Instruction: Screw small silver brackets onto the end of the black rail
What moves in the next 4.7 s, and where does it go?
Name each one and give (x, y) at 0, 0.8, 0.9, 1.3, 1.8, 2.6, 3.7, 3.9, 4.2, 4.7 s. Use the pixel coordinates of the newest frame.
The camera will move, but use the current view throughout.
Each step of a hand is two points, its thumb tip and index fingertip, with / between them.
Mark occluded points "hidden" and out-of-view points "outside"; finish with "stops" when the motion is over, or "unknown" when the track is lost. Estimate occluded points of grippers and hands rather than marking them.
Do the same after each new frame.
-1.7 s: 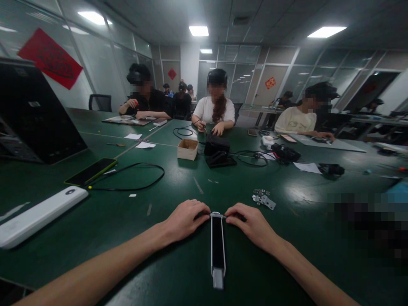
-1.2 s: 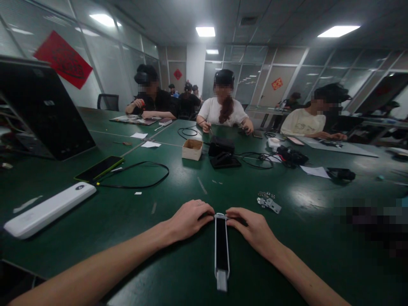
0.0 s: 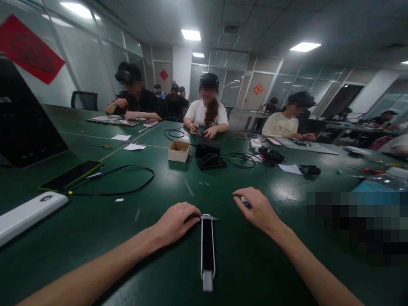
black rail with silver edges: (208, 250) (208, 250) (208, 250) (208, 250) (208, 250) (207, 251) (208, 246) (208, 246) (208, 245) (209, 240)
right hand: (237, 199)/(233, 196) (258, 196)/(258, 199) (259, 198)/(259, 200) (251, 192)/(248, 190) (210, 223)/(207, 225) (221, 222)/(219, 222) (219, 220)/(216, 224) stops

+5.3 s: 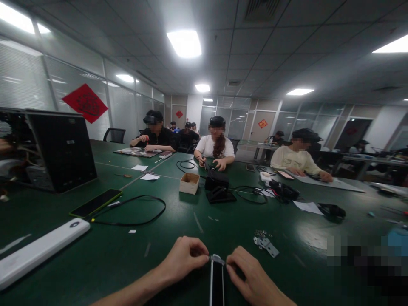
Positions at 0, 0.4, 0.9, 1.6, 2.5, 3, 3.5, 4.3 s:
black rail with silver edges: (217, 287) (218, 299) stops
smartphone with lit screen: (373, 276) (373, 276) outside outside (407, 292) stops
right hand: (231, 267)/(227, 272) (261, 250)/(258, 246) outside outside (326, 255)/(323, 249) (274, 234)/(271, 235) (272, 235)/(271, 240) (242, 249)/(235, 247)

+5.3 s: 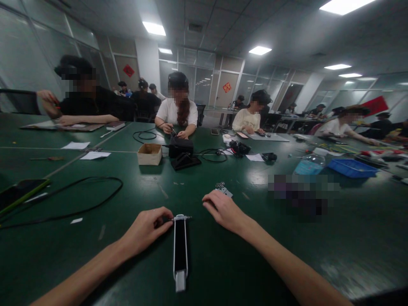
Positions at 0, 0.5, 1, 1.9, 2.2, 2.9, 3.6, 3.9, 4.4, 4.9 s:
right hand: (205, 204)/(202, 202) (273, 197)/(272, 196) (273, 197)/(272, 198) (202, 212)/(199, 213) (196, 218)/(192, 217) (195, 219)/(189, 219) (191, 220)/(185, 218) (189, 221)/(183, 217) (189, 223)/(185, 220) (189, 222)/(185, 221)

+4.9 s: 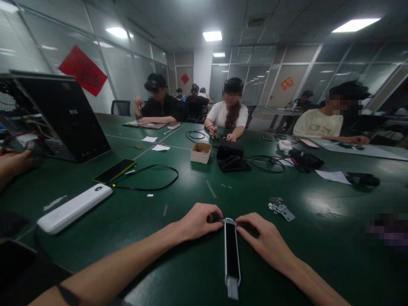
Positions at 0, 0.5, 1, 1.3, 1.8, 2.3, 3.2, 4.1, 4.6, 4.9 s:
black rail with silver edges: (231, 256) (231, 255) (230, 254) (230, 253) (230, 253) (230, 253) (230, 248) (231, 252) stops
left hand: (222, 225)/(222, 220) (222, 224)/(222, 221) (221, 222)/(221, 220) (221, 222)/(221, 220) (221, 224)/(221, 218) (221, 227)/(221, 217) (219, 215)/(222, 214) (217, 222)/(218, 220) (223, 222)/(222, 221) (224, 222)/(223, 219)
right hand: (239, 227)/(234, 224) (239, 226)/(235, 225) (239, 227)/(235, 224) (258, 207)/(254, 204) (273, 197)/(272, 197) (272, 196)/(273, 197) (225, 215)/(222, 216) (244, 226)/(241, 227) (243, 227)/(240, 226) (241, 228)/(240, 224)

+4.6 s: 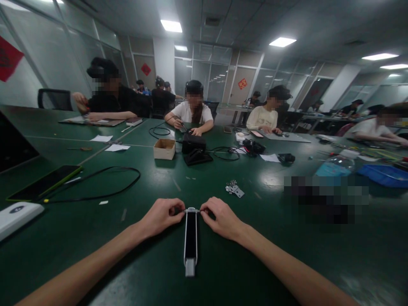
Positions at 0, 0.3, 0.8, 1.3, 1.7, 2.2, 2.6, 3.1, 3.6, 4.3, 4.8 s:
flat silver bracket plate: (238, 192) (238, 192) (238, 192) (238, 192) (238, 192) (239, 191) (240, 191) (246, 189) hidden hidden (248, 191)
right hand: (203, 213)/(201, 214) (202, 215)/(201, 212) (202, 215)/(200, 214) (202, 216)/(200, 213) (201, 216)/(199, 214) (229, 188)/(230, 184) (234, 190)/(234, 188) (242, 186)/(242, 185) (235, 184)/(234, 184) (228, 186)/(227, 187) (206, 212)/(203, 213)

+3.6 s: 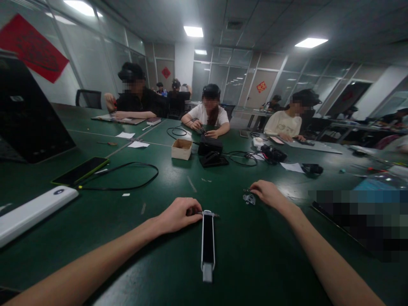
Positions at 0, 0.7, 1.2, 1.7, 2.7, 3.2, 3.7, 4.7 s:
right hand: (253, 190)/(250, 191) (246, 192)/(245, 193) (222, 217)/(220, 217) (222, 215)/(215, 214) (219, 220)/(213, 211) (219, 220)/(213, 211) (238, 200)/(234, 195) (250, 190)/(247, 192)

